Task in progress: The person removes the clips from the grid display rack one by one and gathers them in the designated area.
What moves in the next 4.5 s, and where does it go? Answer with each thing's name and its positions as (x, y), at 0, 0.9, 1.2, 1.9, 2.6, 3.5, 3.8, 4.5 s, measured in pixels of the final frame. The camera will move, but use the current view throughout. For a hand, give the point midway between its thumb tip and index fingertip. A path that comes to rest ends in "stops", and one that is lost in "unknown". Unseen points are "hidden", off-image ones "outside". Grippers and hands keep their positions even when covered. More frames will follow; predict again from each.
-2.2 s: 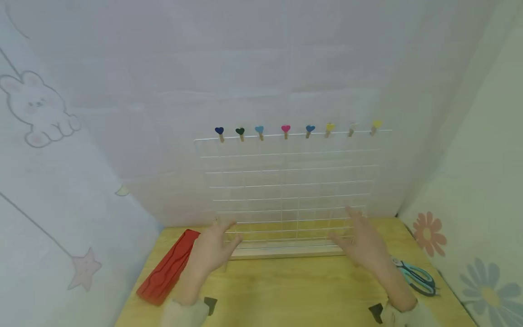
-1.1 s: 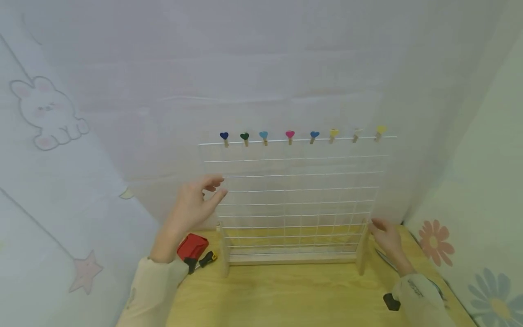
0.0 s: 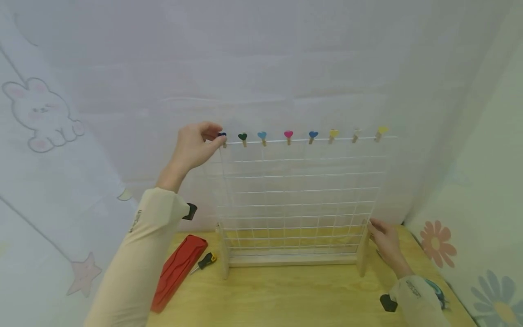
navy heart clip: (223, 139) (224, 141) (224, 141) (223, 140) (214, 139) (222, 199) (225, 217) (228, 253)
left hand: (216, 135) (219, 134) (219, 134) (217, 131) (209, 133) (216, 194) (221, 212) (223, 248)

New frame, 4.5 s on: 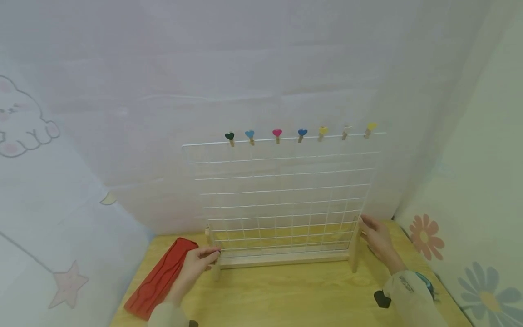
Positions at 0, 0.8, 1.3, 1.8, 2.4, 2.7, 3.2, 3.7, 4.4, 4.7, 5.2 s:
navy heart clip: (218, 256) (212, 286) (215, 288) stops
left hand: (213, 251) (205, 279) (207, 282) (210, 283) (211, 285) (210, 285) (207, 285) (196, 272) (208, 229) (213, 214) (219, 184)

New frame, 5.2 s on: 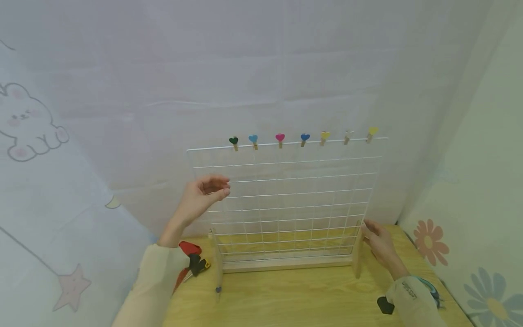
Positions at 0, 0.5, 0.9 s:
left hand: (223, 187) (224, 158) (224, 140)

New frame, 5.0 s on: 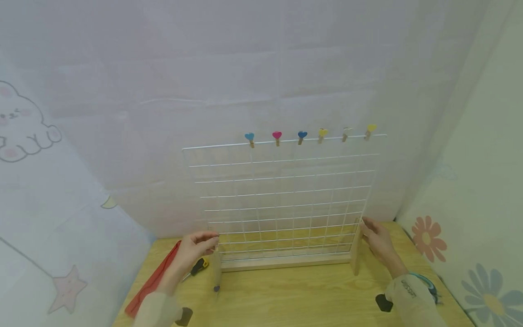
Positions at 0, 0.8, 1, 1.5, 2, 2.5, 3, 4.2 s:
dark green heart clip: (217, 244) (204, 277) (202, 281) (207, 292) stops
left hand: (213, 238) (199, 271) (198, 276) (201, 287) (203, 290) (202, 287) (200, 283) (205, 232)

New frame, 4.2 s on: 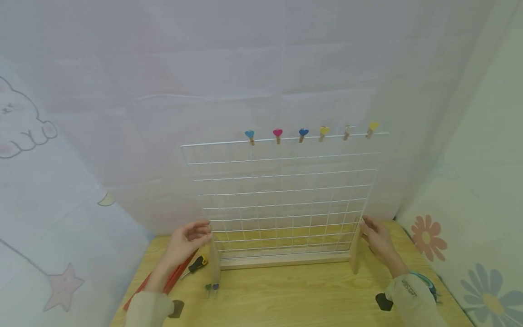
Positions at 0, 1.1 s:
left hand: (204, 230) (232, 155)

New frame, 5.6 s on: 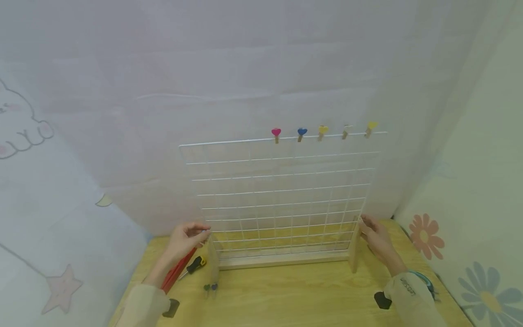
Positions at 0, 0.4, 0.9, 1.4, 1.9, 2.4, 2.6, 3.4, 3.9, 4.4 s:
light blue heart clip: (208, 237) (197, 259) (196, 273) (197, 288) (199, 290) stops
left hand: (204, 231) (193, 250) (190, 267) (191, 282) (193, 288) (192, 287) (192, 286) (194, 241) (209, 201) (229, 161)

